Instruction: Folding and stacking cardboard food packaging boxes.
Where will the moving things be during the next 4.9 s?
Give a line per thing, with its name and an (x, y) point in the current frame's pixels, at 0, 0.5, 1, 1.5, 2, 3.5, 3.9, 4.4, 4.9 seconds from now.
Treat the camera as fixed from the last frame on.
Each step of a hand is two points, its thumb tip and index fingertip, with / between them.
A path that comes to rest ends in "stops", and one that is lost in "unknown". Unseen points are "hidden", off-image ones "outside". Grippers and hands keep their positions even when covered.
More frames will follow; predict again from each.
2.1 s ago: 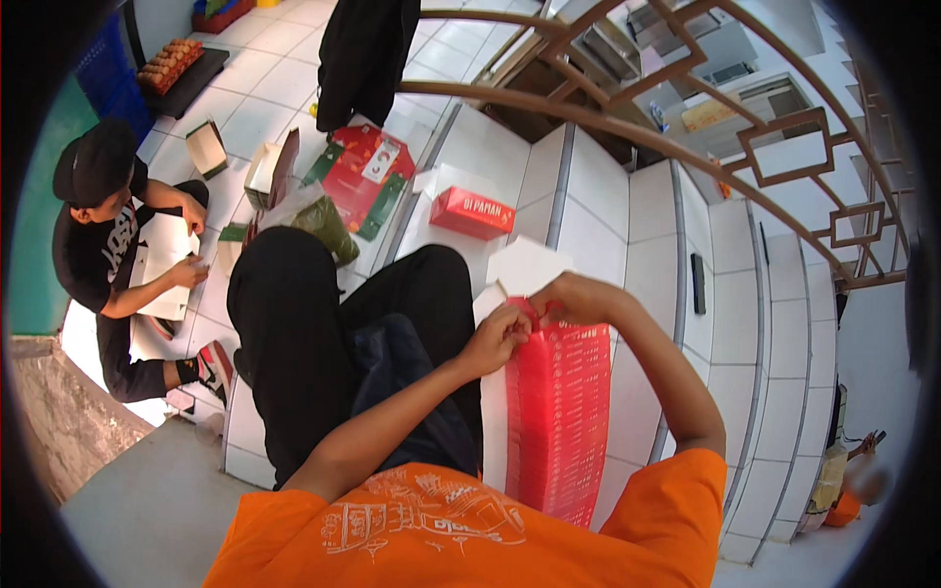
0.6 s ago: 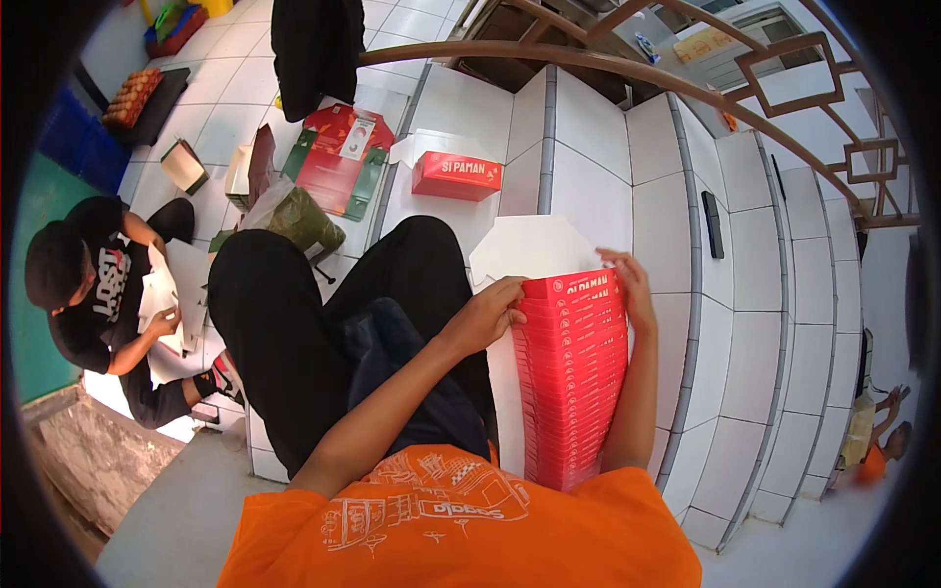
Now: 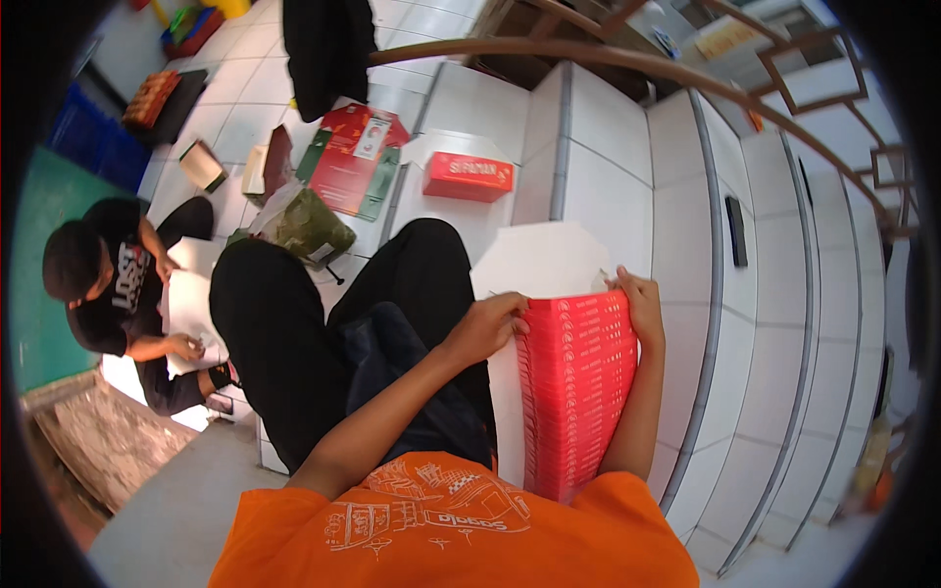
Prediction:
long stack of nested red food boxes: (570, 390) (586, 378) (593, 379) (585, 392) (582, 390) (589, 383) (590, 378) (578, 379) (560, 385)
single red Si Paman box with white lid: (468, 173) (472, 178) (511, 157) (582, 255) (552, 262) hidden hidden hidden hidden
left hand: (516, 316)/(523, 308) (555, 314)/(564, 301) (559, 316)/(563, 297) (562, 312)/(559, 288) (563, 302)/(552, 285) (547, 313)/(537, 287) (552, 311)/(541, 287) (575, 293)/(562, 282) (550, 292)/(530, 300)
right hand: (621, 265)/(614, 292) (511, 166)/(500, 147) (581, 146)/(577, 145) (636, 246)/(633, 249) (580, 247)/(563, 223) (549, 269)/(539, 265) (551, 264)/(542, 268) (627, 261)/(613, 263) (607, 259)/(601, 277)

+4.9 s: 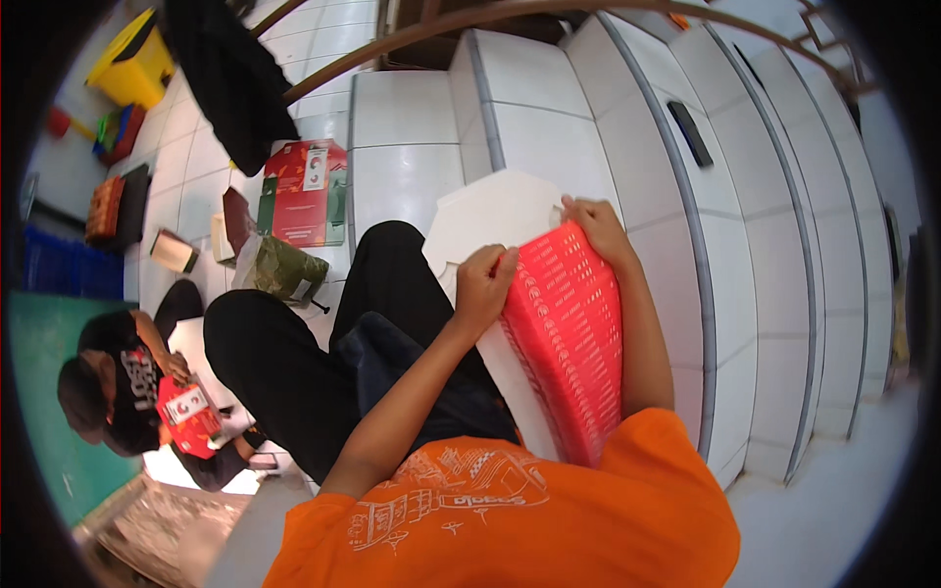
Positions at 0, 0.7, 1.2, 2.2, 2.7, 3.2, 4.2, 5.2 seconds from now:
long stack of nested red food boxes: (563, 335) (537, 359) (537, 352) (537, 362) (535, 351) (530, 362) (550, 360) (537, 202)
left hand: (518, 250)/(503, 264) (456, 192)/(464, 201) (469, 211)/(471, 206) (461, 221)/(464, 217) (479, 227)/(485, 221) (484, 238)/(480, 248) (490, 249)/(495, 255) outside
right hand: (566, 198)/(568, 218) (652, 451)/(656, 468) (655, 449)/(649, 455) (649, 467)/(654, 467) (628, 426)/(653, 407) (585, 397)/(611, 373) (650, 457)/(633, 447) (657, 361)/(641, 328)

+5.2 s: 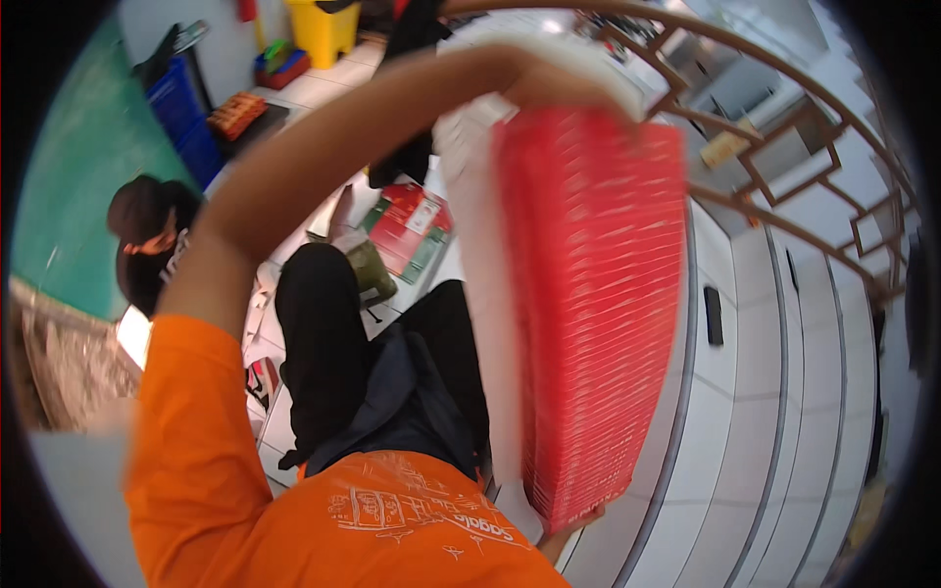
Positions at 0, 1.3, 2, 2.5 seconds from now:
long stack of nested red food boxes: (581, 316) (140, 396) (165, 460) (169, 446)
left hand: (597, 123)/(587, 144) (169, 282)/(177, 288) (143, 368)/(162, 366) (153, 362)/(175, 361)
right hand: (616, 492)/(613, 464) (345, 407)/(311, 402) (393, 334)/(386, 347) (396, 326)/(403, 319)

